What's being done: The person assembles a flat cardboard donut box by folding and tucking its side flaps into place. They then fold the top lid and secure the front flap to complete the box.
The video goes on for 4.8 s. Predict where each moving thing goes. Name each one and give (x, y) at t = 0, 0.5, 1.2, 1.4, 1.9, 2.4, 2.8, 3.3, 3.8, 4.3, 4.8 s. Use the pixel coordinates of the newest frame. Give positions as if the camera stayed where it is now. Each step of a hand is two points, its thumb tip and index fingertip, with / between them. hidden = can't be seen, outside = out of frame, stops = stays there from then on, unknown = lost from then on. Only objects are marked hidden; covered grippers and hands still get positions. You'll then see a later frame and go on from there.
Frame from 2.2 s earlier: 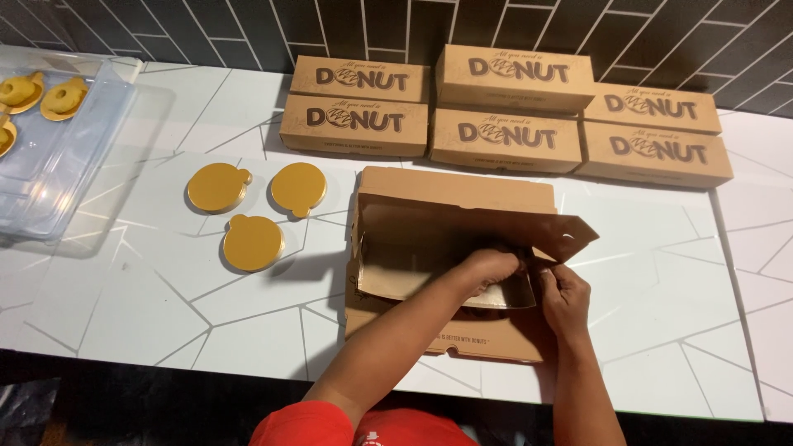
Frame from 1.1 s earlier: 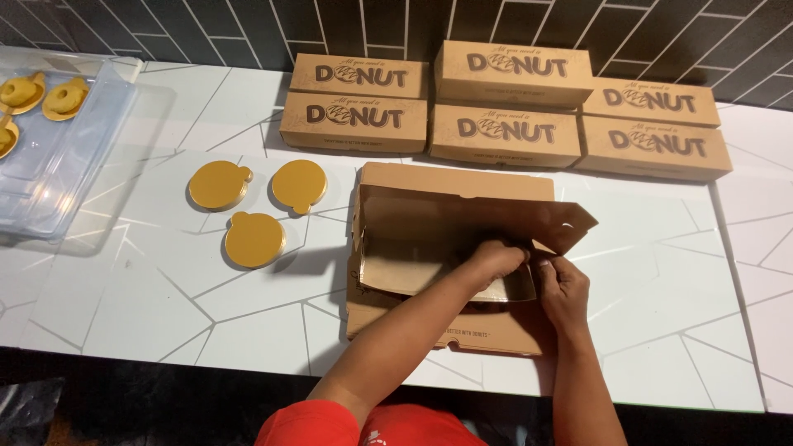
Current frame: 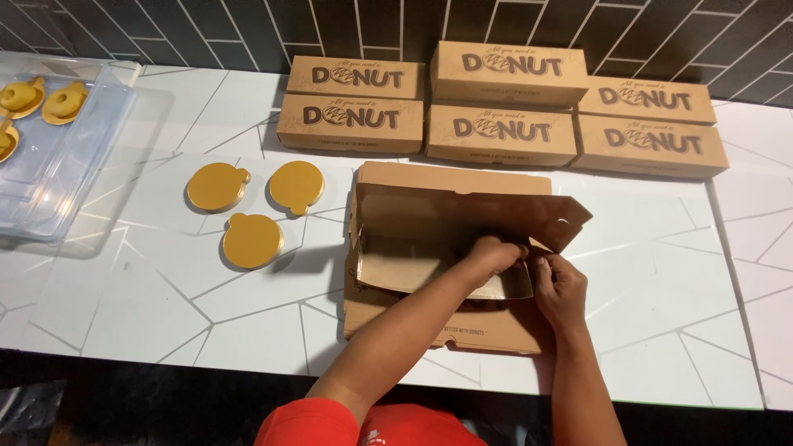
right hand: (543, 260)/(537, 265) (543, 259)/(536, 265) (534, 264)/(531, 262) (535, 265)/(531, 262) (540, 260)/(535, 258) (537, 257)/(533, 259) (535, 257)/(530, 259) (537, 260)/(531, 265) (539, 260)/(532, 266) (537, 258)/(537, 257) (544, 248)/(547, 251)

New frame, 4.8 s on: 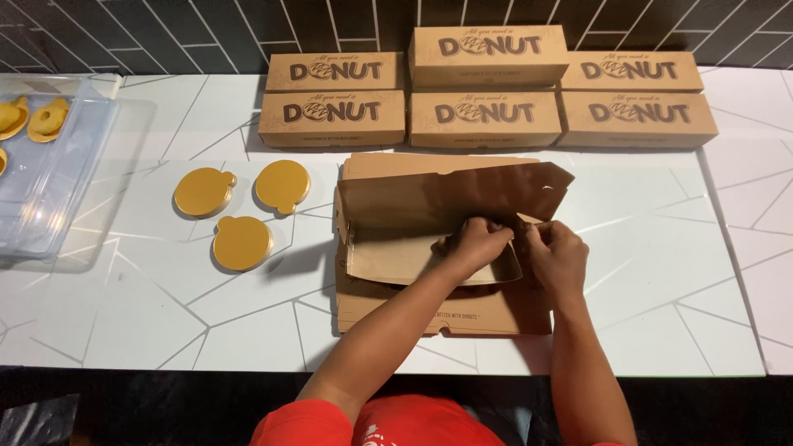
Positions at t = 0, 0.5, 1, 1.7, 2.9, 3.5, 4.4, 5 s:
left hand: (508, 234)/(505, 243) (525, 249)/(515, 233) (532, 254)/(518, 237) (531, 256)/(514, 244) (513, 245)/(502, 264) (507, 215)/(504, 222) (512, 235)/(509, 236) (511, 237)/(503, 238)
right hand: (531, 228)/(534, 231) (520, 217)/(524, 215) (523, 223)/(535, 211) (516, 215)/(520, 219) (516, 222)/(525, 219) (521, 248)/(516, 232) (531, 235)/(523, 238) (527, 234)/(523, 239)

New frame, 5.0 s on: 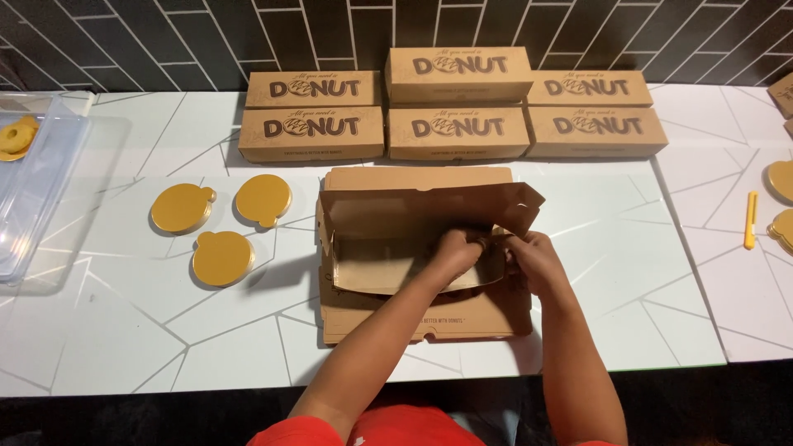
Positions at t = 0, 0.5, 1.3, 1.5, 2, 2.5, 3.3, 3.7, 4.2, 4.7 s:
left hand: (488, 244)/(480, 246) (489, 245)/(479, 252) (489, 244)/(479, 243) (481, 244)/(477, 248) (476, 246)/(473, 248) (358, 279)/(327, 264) (370, 296)/(345, 231) (367, 290)/(341, 233) (368, 287)/(342, 229) (368, 282)/(340, 228)
right hand: (503, 242)/(500, 246) (505, 244)/(500, 247) (500, 245)/(497, 247) (499, 243)/(498, 244) (500, 246)/(504, 254) (498, 251)/(505, 245) (486, 294)/(493, 231) (483, 288)/(493, 222) (469, 278)/(492, 231) (473, 280)/(493, 228)

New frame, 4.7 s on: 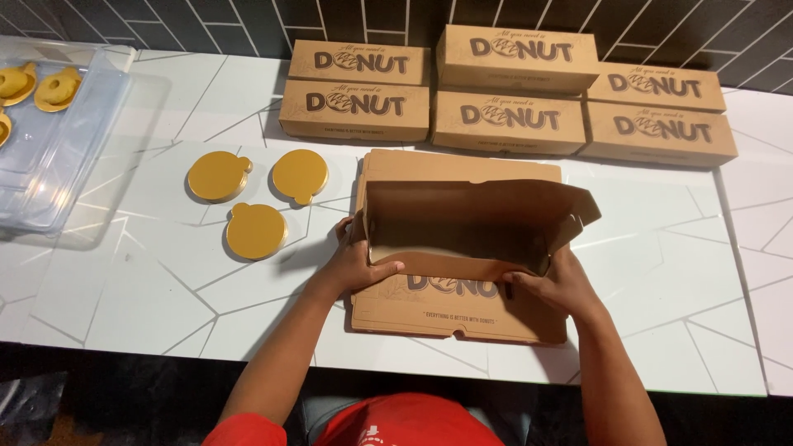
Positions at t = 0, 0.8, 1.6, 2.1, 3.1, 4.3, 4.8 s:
left hand: (401, 270)/(377, 211) (390, 275)/(366, 201) (370, 218)/(372, 191) (370, 210)/(379, 202) (364, 212)/(370, 182) (387, 240)/(378, 193) (375, 235)/(372, 189)
right hand: (509, 279)/(537, 227) (570, 240)/(562, 223) (574, 210)/(611, 168) (568, 196)/(564, 179) (377, 219)/(380, 225) (364, 214)/(363, 233) (370, 228)/(370, 234)

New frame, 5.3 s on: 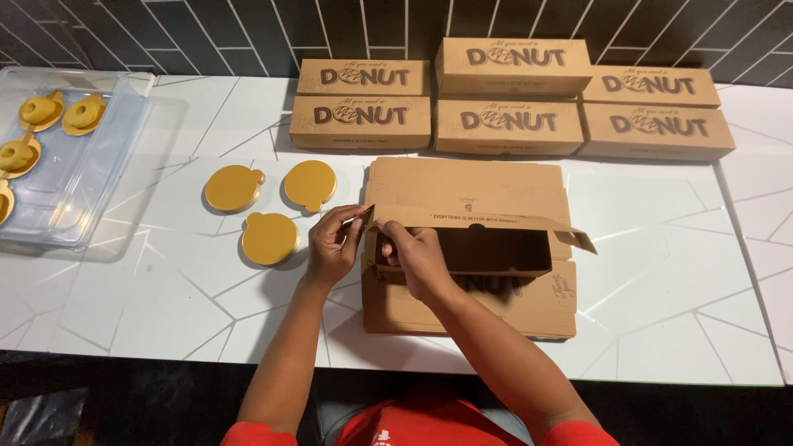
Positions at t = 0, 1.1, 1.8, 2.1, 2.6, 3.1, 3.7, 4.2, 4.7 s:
right hand: (379, 223)/(377, 233) (379, 242)/(382, 241) (379, 245)/(383, 243) (381, 245)/(381, 244) (382, 246)/(384, 248) (384, 245)/(386, 253) stops

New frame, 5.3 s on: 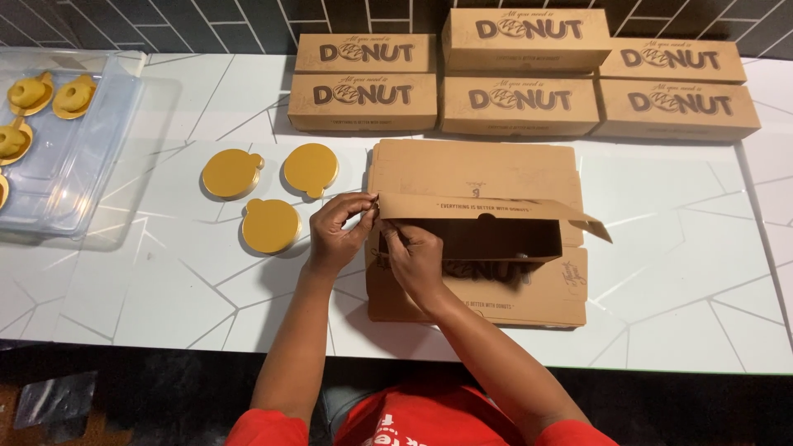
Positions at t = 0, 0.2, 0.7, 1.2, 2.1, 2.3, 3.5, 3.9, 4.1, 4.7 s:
right hand: (387, 221)/(384, 242) (386, 224)/(382, 235) (379, 222)/(375, 238) (388, 223)/(382, 235) (368, 244)/(390, 250) (391, 233)/(397, 246) (402, 225)/(395, 234) (400, 227)/(402, 247) (399, 231)/(400, 252) (398, 223)/(397, 231)

